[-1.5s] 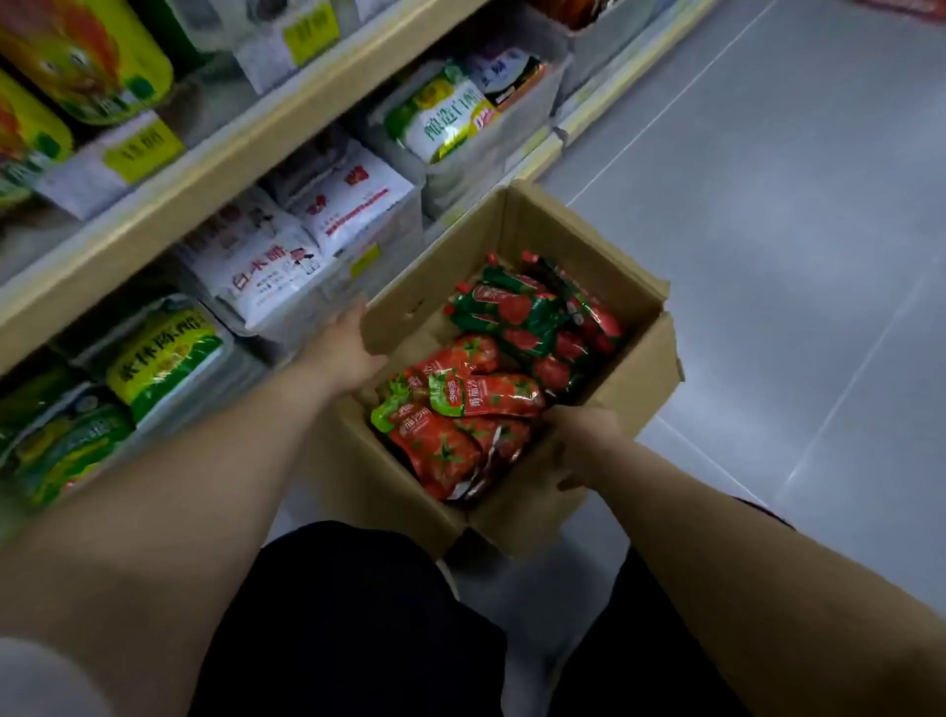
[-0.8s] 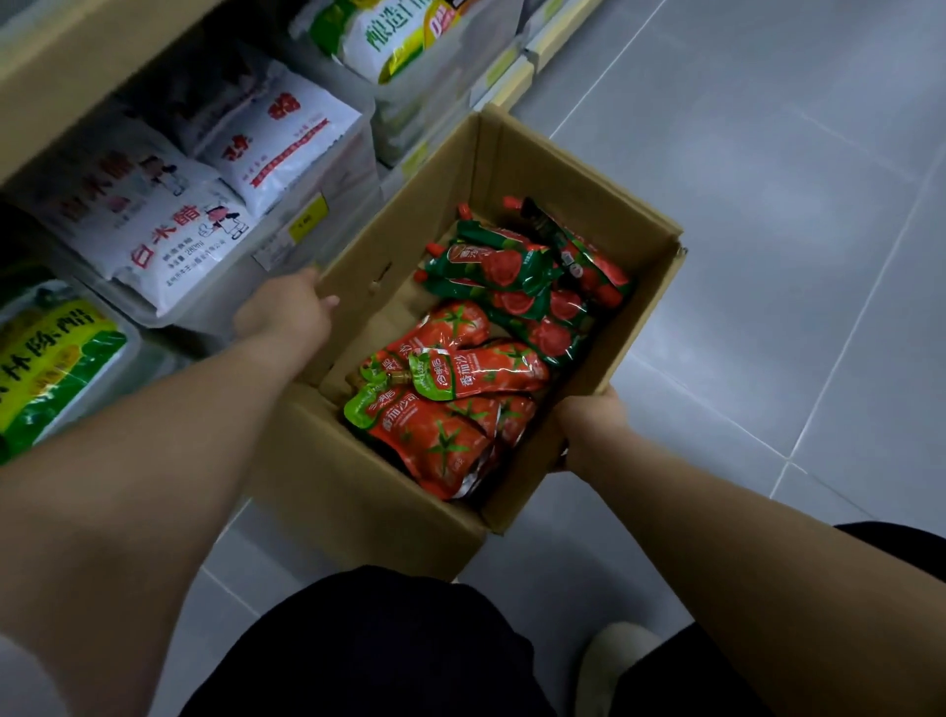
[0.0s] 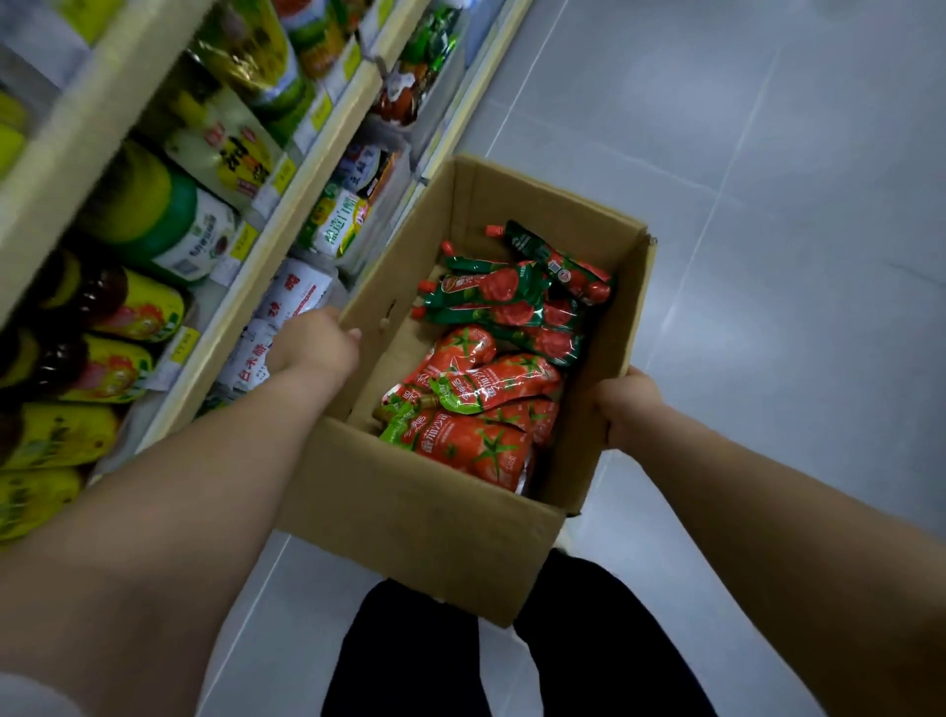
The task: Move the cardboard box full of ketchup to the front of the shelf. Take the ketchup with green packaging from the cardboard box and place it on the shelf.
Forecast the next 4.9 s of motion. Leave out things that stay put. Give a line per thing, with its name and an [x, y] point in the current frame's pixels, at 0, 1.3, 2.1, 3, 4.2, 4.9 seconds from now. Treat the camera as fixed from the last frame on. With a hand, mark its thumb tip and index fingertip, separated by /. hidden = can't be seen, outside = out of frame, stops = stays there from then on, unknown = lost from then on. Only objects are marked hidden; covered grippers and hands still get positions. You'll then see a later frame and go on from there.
open cardboard box: [473, 377] [622, 54] [596, 78] [546, 137] [554, 142] [554, 142]
left hand: [354, 326]/[338, 324] outside outside [487, 89]/[484, 83] outside outside
right hand: [597, 396]/[593, 377] outside [718, 20]/[711, 9] [614, 115]/[613, 121] outside outside

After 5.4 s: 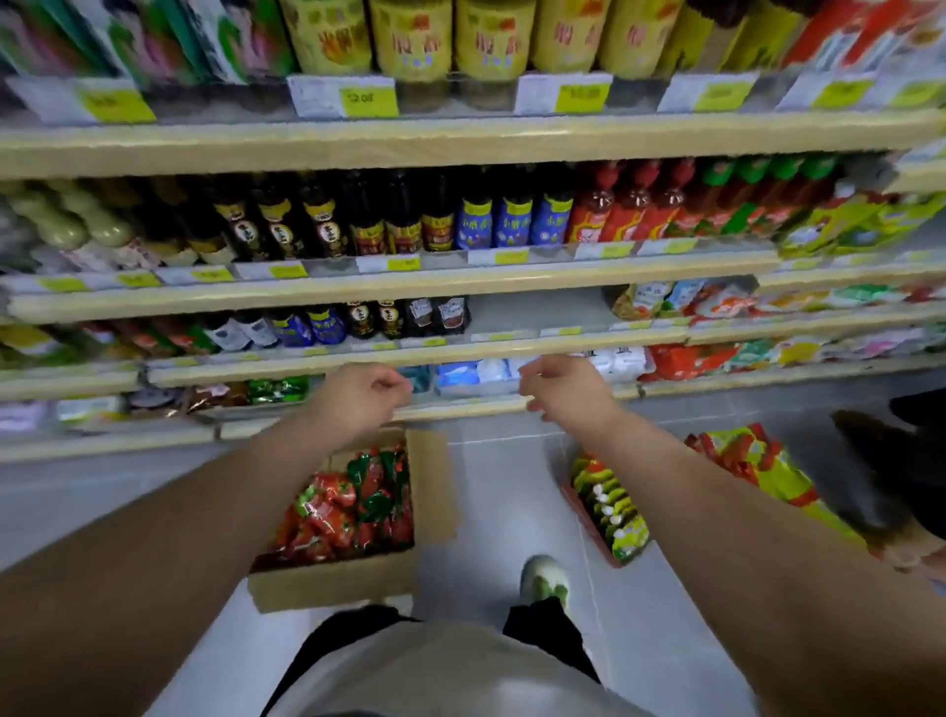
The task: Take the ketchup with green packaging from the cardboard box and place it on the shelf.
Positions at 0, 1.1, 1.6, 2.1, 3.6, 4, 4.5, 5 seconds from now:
green ketchup pouch with red cap: [370, 476] [370, 476] [370, 476] [370, 484] [534, 325] [579, 299] [599, 281] [602, 279]
left hand: [412, 384]/[413, 390] [319, 506]/[326, 514] [355, 496]/[350, 490] [356, 485]/[358, 489] [515, 348]/[508, 328] [561, 316]/[556, 298] [581, 303]/[576, 290] [584, 309]/[579, 285]
right hand: [525, 379]/[516, 378] [372, 457]/[367, 458] [369, 471]/[369, 472] [370, 479]/[379, 478] [532, 345]/[542, 324] [577, 315]/[592, 297] [595, 307]/[611, 287] [599, 315]/[597, 300]

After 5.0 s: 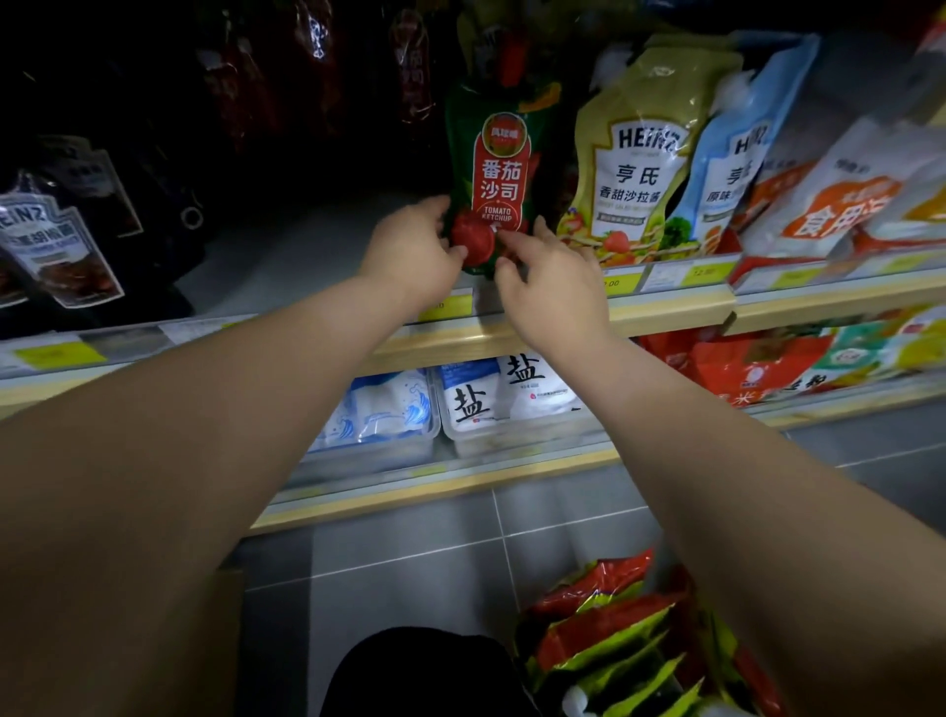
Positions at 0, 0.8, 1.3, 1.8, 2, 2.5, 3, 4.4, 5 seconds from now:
green ketchup pouch with red cap: hidden hidden hidden outside outside outside outside [414, 191] [406, 172]
left hand: [467, 247]/[452, 195] [419, 282]/[423, 212] [56, 517]/[78, 477] outside outside outside outside [379, 234]/[356, 195] [386, 244]/[361, 190]
right hand: [503, 255]/[498, 226] [457, 301]/[458, 271] [144, 541]/[134, 509] outside outside outside outside [412, 244]/[430, 203] [429, 230]/[457, 201]

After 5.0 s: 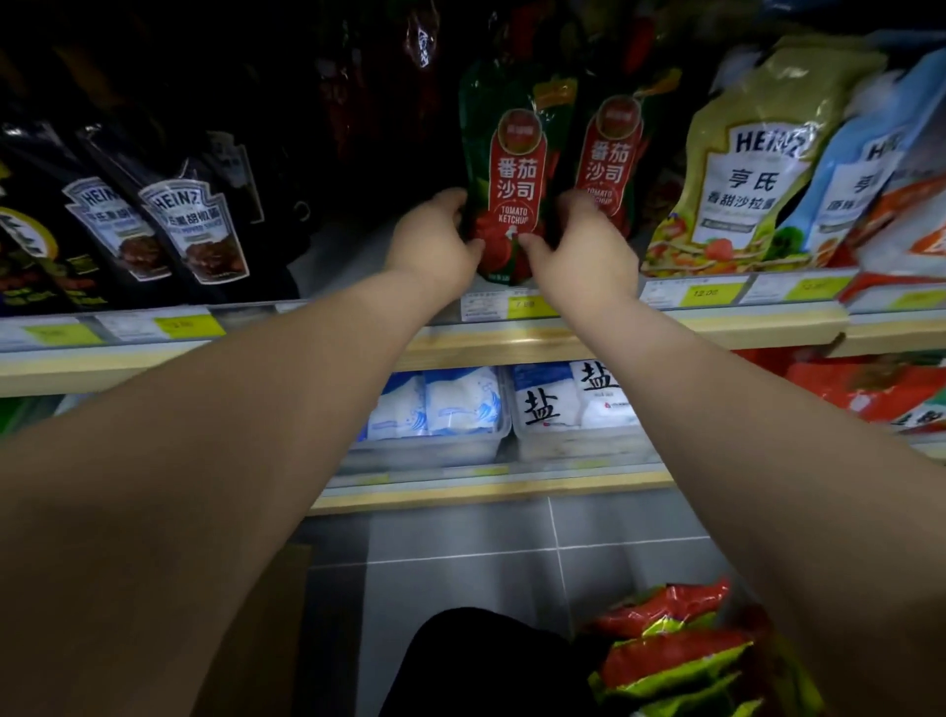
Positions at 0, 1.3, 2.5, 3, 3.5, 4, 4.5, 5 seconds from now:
green ketchup pouch with red cap: [516, 170] [507, 152] stops
green ketchup pouch with red cap: hidden hidden [91, 682] [68, 682] [9, 632] [171, 466] [415, 264] [583, 219]
left hand: [482, 240]/[462, 188] [340, 344]/[355, 311] [91, 668]/[95, 687] [64, 693]/[80, 660] [8, 667]/[25, 610] [163, 497]/[167, 465] [379, 299]/[382, 261] [527, 236]/[533, 226]
right hand: [527, 228]/[555, 201] [395, 366]/[389, 344] [111, 688]/[129, 697] outside/[124, 668] [35, 688]/[83, 607] [209, 514]/[225, 450] [424, 302]/[439, 247] [590, 255]/[613, 223]

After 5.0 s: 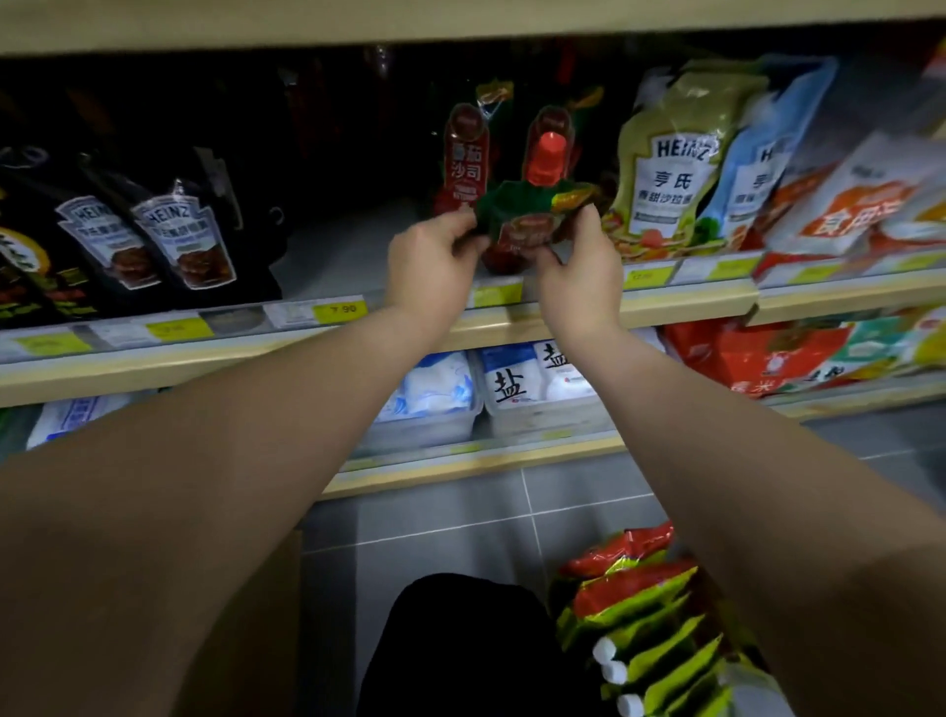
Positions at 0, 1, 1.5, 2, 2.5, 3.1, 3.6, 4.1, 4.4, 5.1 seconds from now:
green ketchup pouch with red cap: [529, 219] [553, 171] stops
green ketchup pouch with red cap: [194, 628] [194, 628] [194, 628] [194, 628] [194, 628] [190, 648] [126, 692] [35, 660] [8, 604] [209, 388]
left hand: [482, 234]/[487, 225] [513, 255]/[517, 226] [510, 244]/[514, 215] [373, 336]/[387, 310] [111, 572]/[129, 547] [79, 713]/[88, 716] outside/[115, 709] outside outside [207, 481]/[195, 424]
right hand: [538, 248]/[556, 219] [555, 257]/[556, 222] [543, 250]/[548, 214] [429, 347]/[423, 335] [169, 561]/[170, 546] [166, 681]/[159, 669] [118, 708]/[95, 683] [42, 622]/[102, 636] [20, 566]/[53, 592] [167, 373]/[195, 352]

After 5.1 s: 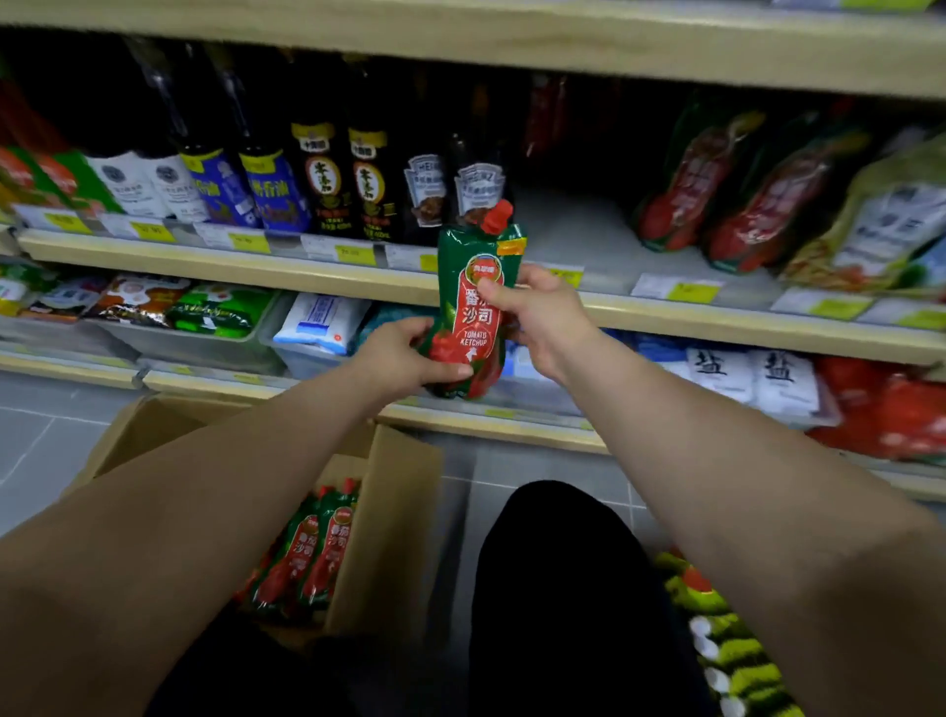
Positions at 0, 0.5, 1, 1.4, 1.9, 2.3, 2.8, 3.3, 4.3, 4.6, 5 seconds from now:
green ketchup pouch with red cap: [477, 308] [681, 216] [714, 218] [708, 198] [712, 197] [698, 183] [686, 193] [686, 193] hidden hidden hidden
left hand: [476, 369]/[458, 331] [652, 268]/[634, 229] [692, 245]/[675, 225] [686, 250]/[659, 216] [679, 265]/[672, 243] [657, 248]/[665, 225] [646, 250]/[647, 222] [437, 373]/[443, 354] [303, 510]/[309, 494] [325, 493]/[333, 475] [335, 482]/[326, 478]
right hand: [473, 287]/[489, 278] [680, 221]/[687, 198] [713, 227]/[730, 214] [713, 202]/[723, 207] [703, 268]/[698, 253] [686, 261]/[681, 235] [699, 262]/[694, 258] [471, 384]/[470, 373] [312, 557]/[333, 554] [310, 560]/[345, 549] [294, 562]/[335, 547]

